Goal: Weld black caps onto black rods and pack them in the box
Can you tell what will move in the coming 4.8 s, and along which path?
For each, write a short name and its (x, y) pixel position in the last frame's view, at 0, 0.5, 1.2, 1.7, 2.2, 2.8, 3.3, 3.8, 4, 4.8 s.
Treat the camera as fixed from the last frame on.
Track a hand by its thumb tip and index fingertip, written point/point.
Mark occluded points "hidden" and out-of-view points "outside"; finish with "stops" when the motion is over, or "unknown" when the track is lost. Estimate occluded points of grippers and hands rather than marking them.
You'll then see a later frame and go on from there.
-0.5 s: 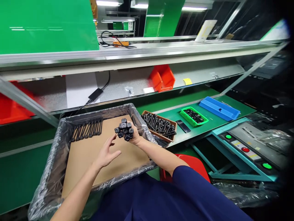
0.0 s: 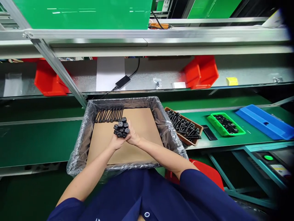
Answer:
bunch of black capped rods: (122, 128) (118, 127) (102, 124) (104, 126) (108, 127) (111, 127) (112, 128) (113, 128) (110, 128) (114, 129)
black capped rod: hidden hidden (131, 112) (124, 119) (123, 116) hidden hidden hidden hidden hidden
black capped rod: hidden hidden hidden hidden hidden (119, 127) (125, 117) hidden hidden hidden
black capped rod: hidden hidden hidden hidden hidden hidden hidden (119, 129) (127, 116) (127, 112)
left hand: (131, 137)/(128, 130) (128, 131)/(125, 125) (109, 120)/(107, 122) (110, 124)/(109, 125) (116, 124)/(112, 124) (119, 127)/(117, 125) (120, 128)/(117, 128) (120, 126)/(118, 126) (119, 125)/(116, 126) (122, 128)/(119, 128)
right hand: (118, 134)/(118, 122) (125, 131)/(121, 122) (130, 115)/(129, 115) (124, 118)/(124, 120) (124, 117)/(122, 119) (115, 122)/(118, 124) (124, 112)/(126, 111) (116, 126)/(119, 128) (126, 110)/(127, 113) (119, 125)/(120, 129)

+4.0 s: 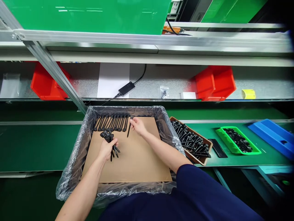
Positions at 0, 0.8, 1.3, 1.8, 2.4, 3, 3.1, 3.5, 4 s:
bunch of black capped rods: (109, 141) (113, 142) (114, 144) (114, 143) (113, 143) (114, 144) stops
black capped rod: hidden (120, 135) (133, 124) (130, 122) hidden hidden hidden hidden hidden
black capped rod: hidden hidden hidden hidden hidden (124, 144) (125, 140) (134, 123) (134, 122)
left hand: (119, 139)/(115, 138) (122, 141)/(119, 140) (122, 145)/(120, 141) (122, 140)/(118, 139) (121, 138)/(119, 137) (124, 141)/(120, 142) (124, 141)/(121, 141) stops
right hand: (128, 120)/(129, 123) (119, 137)/(120, 140) (131, 121)/(133, 121) (126, 129)/(126, 131) (133, 124)/(131, 125) (118, 140)/(122, 144) (121, 135)/(124, 138) (131, 120)/(134, 120) (122, 138)/(125, 141)

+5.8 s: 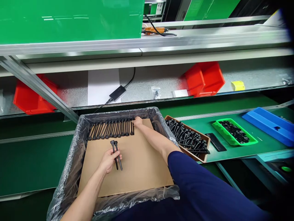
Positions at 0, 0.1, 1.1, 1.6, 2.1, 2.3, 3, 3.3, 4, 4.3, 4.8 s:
bunch of black capped rods: (116, 153) (116, 153) (114, 151) (119, 150) (138, 126) (137, 126) hidden hidden hidden hidden hidden
left hand: (122, 151)/(120, 149) (122, 151)/(120, 149) (118, 149)/(119, 148) (121, 150)/(120, 149) (119, 148)/(118, 147) (118, 148)/(117, 147) (122, 151)/(120, 149) (118, 149)/(114, 148) (120, 156)/(114, 157) stops
right hand: (130, 120)/(132, 119) (131, 120)/(133, 119) (136, 129)/(133, 129) (123, 147)/(124, 147) (137, 126)/(138, 127) (135, 127)/(137, 128) (173, 116)/(172, 119) (179, 132)/(179, 133) (168, 124)/(173, 125) (164, 125)/(175, 125) (167, 126)/(170, 128)

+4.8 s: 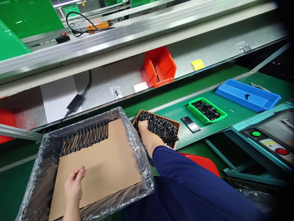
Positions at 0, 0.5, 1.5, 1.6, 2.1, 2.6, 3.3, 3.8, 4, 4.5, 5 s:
bunch of black capped rods: (143, 118) (158, 110) (79, 167) (79, 166) (76, 161) (75, 160) (79, 160) (79, 160) (79, 160) (80, 158) (83, 158)
left hand: (83, 168)/(82, 169) (92, 168)/(92, 167) (86, 171)/(91, 165) (86, 171)/(92, 164) (82, 161)/(87, 157) (83, 161)/(84, 156) (87, 159)/(85, 159) (84, 161)/(86, 159) (84, 161)/(87, 160) (85, 160)/(88, 156) (87, 160)/(89, 160)
right hand: (141, 122)/(145, 122) (152, 111)/(155, 109) (79, 168)/(85, 165) (78, 170)/(86, 167) (115, 132)/(113, 132) (109, 132)/(109, 131) (111, 128)/(112, 128) (111, 126)/(112, 126) (104, 130)/(105, 132) (105, 126)/(106, 128) (116, 131)/(113, 131)

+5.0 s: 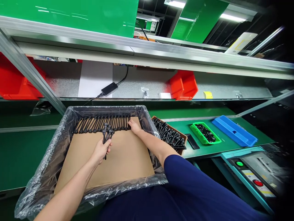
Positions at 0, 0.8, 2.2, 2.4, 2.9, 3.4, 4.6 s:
black capped rod: hidden hidden (116, 135) (132, 121) (133, 123) (133, 123) hidden
right hand: (132, 125)/(128, 124) (114, 133)/(114, 140) (116, 127)/(118, 132) (131, 120)/(130, 120) (135, 124)/(132, 123) (134, 124)/(132, 123) (135, 119)/(136, 120)

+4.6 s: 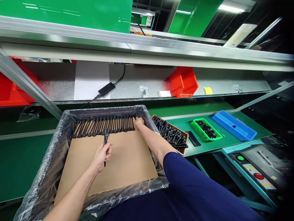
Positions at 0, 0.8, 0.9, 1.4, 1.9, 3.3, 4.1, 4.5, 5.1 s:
bunch of black capped rods: (106, 144) (110, 146) (112, 147) (108, 141) (111, 141) (115, 142) (82, 152) (72, 153) (64, 180)
left hand: (111, 142)/(112, 144) (115, 144)/(115, 145) (117, 146)/(117, 147) (112, 144)/(113, 143) (116, 145)/(116, 144) (114, 146)/(119, 148) (51, 176)/(53, 169) (55, 177)/(59, 169) (49, 176)/(52, 172)
right hand: (135, 120)/(136, 121) (114, 134)/(115, 138) (111, 139)/(115, 142) (132, 126)/(133, 123) (137, 129)/(138, 125) (125, 129)/(121, 139) (81, 157)/(81, 154) (70, 154)/(71, 152) (62, 188)/(61, 189)

